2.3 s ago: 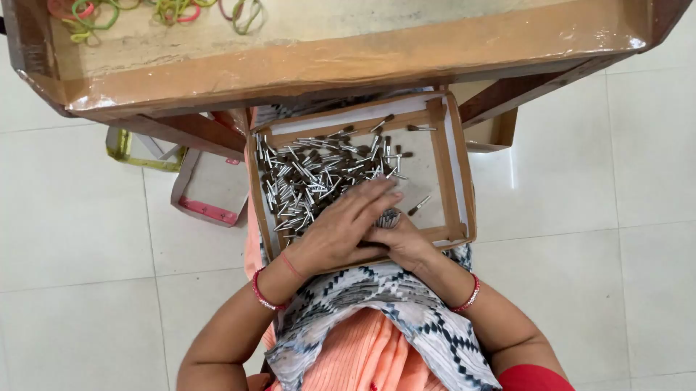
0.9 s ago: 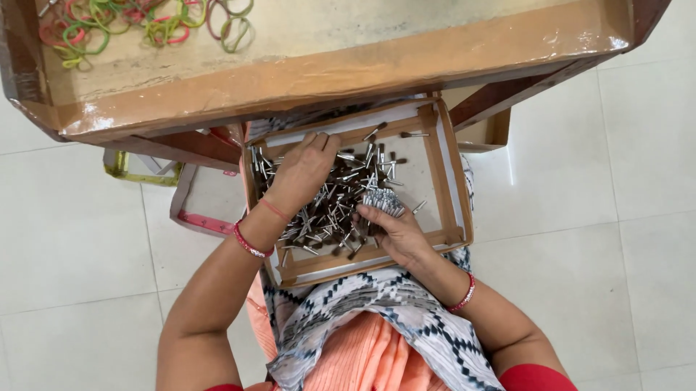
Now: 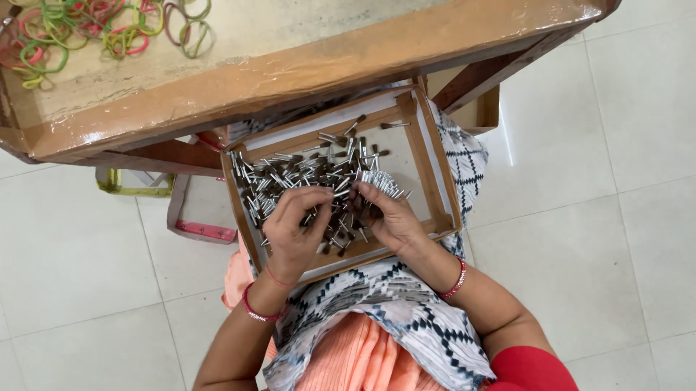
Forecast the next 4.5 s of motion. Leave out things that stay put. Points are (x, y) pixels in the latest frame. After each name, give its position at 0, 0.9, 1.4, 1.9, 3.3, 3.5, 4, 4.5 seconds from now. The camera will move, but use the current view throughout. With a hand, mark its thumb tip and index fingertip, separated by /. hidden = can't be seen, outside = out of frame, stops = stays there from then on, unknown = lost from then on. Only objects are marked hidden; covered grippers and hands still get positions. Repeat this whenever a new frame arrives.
bundle of metal-ferrule brush heads: (375, 190) (363, 226) (381, 198) (386, 192) (369, 200) (371, 196) (377, 194) (372, 198)
left hand: (326, 201)/(327, 194) (362, 241)/(386, 203) (334, 146)/(345, 131) (322, 153)/(323, 144) (340, 205)/(347, 188) (346, 229)/(360, 213) (342, 208)/(346, 192) (366, 228)/(369, 172)
right hand: (368, 187)/(361, 184) (349, 223)/(346, 198) (369, 201)/(366, 195) (376, 194)/(373, 188) (364, 195)/(355, 192) (363, 197)/(358, 192) (362, 204)/(360, 190) (358, 211)/(356, 187)

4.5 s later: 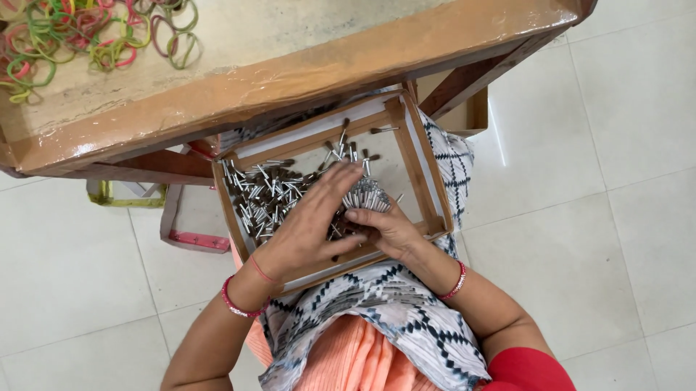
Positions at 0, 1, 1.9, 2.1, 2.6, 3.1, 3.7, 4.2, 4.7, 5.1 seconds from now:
bundle of metal-ferrule brush heads: (365, 200) (364, 203) (363, 199) (356, 201) (366, 200) (370, 220) (358, 204) (355, 194) (357, 200) (358, 199)
left hand: (360, 229)/(360, 174) (292, 167)/(294, 155) (292, 172)/(291, 155) (331, 212)/(337, 198) (356, 231)/(356, 177) (362, 250)/(377, 211) (274, 174)/(268, 164) (311, 214)/(308, 196) (270, 179)/(257, 166) (273, 178)/(270, 161)
right hand: (353, 213)/(350, 190) (355, 205)/(350, 197) (352, 206)/(350, 197) (355, 199)/(345, 199) (353, 212)/(351, 189) (353, 228)/(346, 204) (343, 216)/(342, 206) (341, 200)/(340, 193) (345, 209)/(345, 197) (346, 208)/(345, 198)

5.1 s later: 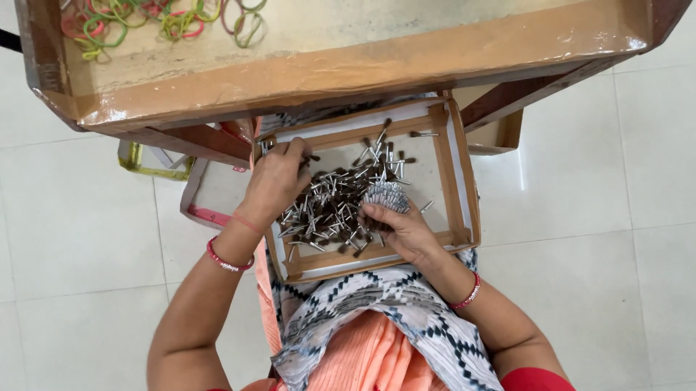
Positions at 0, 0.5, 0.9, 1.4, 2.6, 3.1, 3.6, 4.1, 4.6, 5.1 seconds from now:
bundle of metal-ferrule brush heads: (384, 201) (383, 196) (390, 199) (388, 213) (383, 208) (384, 195) (391, 192) (398, 185) (394, 194) (394, 210)
left hand: (304, 169)/(304, 153) (362, 233)/(371, 220) (376, 226)/(387, 178) (383, 244)/(407, 191) (267, 167)/(269, 154) (343, 201)/(339, 186) (348, 207)/(351, 187) (378, 223)/(374, 207) (389, 221)/(385, 169) (395, 241)/(414, 192)
right hand: (372, 208)/(371, 198) (373, 205)/(366, 197) (376, 210)/(376, 187) (368, 223)/(381, 190) (369, 221)/(369, 204) (368, 202)/(371, 185) (376, 201)/(376, 185) (385, 193)/(385, 184) (378, 208)/(378, 186) (370, 223)/(366, 200)

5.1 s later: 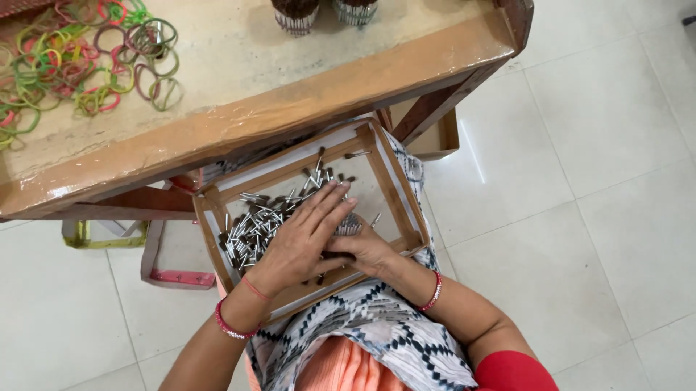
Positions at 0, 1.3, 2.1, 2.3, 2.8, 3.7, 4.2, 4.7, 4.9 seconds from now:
bundle of metal-ferrule brush heads: (345, 225) (342, 216) (318, 237) (320, 243) (313, 250) (341, 229) (330, 214) (346, 210) (334, 218)
left hand: (348, 255)/(354, 205) (269, 201)/(270, 185) (322, 269)/(331, 215) (320, 274)/(337, 227) (313, 284)/(326, 234) (303, 224)/(303, 202) (300, 234)/(298, 216) (278, 232)/(271, 225) (309, 242)/(303, 224)
right hand: (327, 242)/(320, 219) (331, 227)/(328, 218) (303, 256)/(298, 243) (299, 262)/(294, 246) (295, 266)/(291, 257) (335, 249)/(328, 221) (318, 224)/(317, 212) (332, 222)/(335, 207) (321, 233)/(324, 217)

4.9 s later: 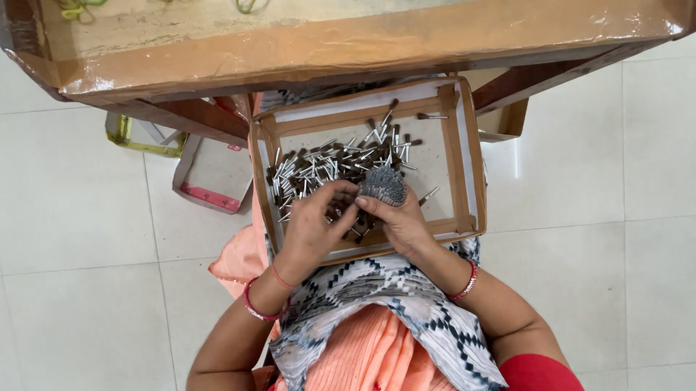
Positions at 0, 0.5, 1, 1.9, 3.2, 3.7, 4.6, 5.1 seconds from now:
bundle of metal-ferrule brush heads: (382, 188) (388, 191) (395, 225) (411, 176) (412, 176) (412, 170) (410, 174) (403, 193)
left hand: (356, 208)/(354, 187) (369, 222)/(382, 177) (394, 275)/(412, 219) (351, 182)/(353, 157) (385, 196)/(384, 178) (396, 203)/(389, 167) (397, 205)/(385, 172) (396, 226)/(422, 170)
right hand: (365, 201)/(370, 184) (376, 201)/(375, 182) (372, 241)/(363, 205) (395, 181)/(398, 170) (390, 188)/(402, 167) (400, 178)/(398, 166) (397, 185)/(397, 167) (383, 204)/(379, 180)

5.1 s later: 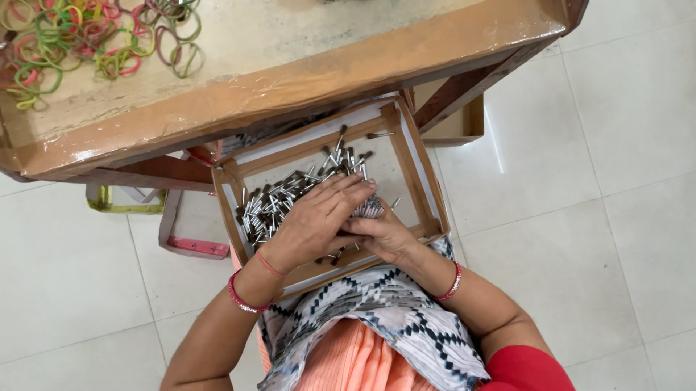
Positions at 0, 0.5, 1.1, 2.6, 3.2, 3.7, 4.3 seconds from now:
bundle of metal-ferrule brush heads: (365, 207) (367, 228) (369, 192) (360, 157) (371, 167) (354, 179) (388, 134)
dark pink rubber band: (169, 46) (169, 46) (169, 46) (328, 177) (336, 183) hidden hidden
left hand: (362, 239)/(372, 183) (369, 258)/(380, 223) (347, 223)/(353, 177) (316, 192)/(319, 188) (322, 218)/(294, 160) (375, 208)/(360, 142) (372, 204)/(371, 188)
right hand: (352, 221)/(346, 199) (355, 244)/(346, 217) (357, 213)/(350, 183) (348, 186)/(340, 142) (344, 195)/(350, 155) (342, 182)/(353, 145) (357, 142)/(378, 120)

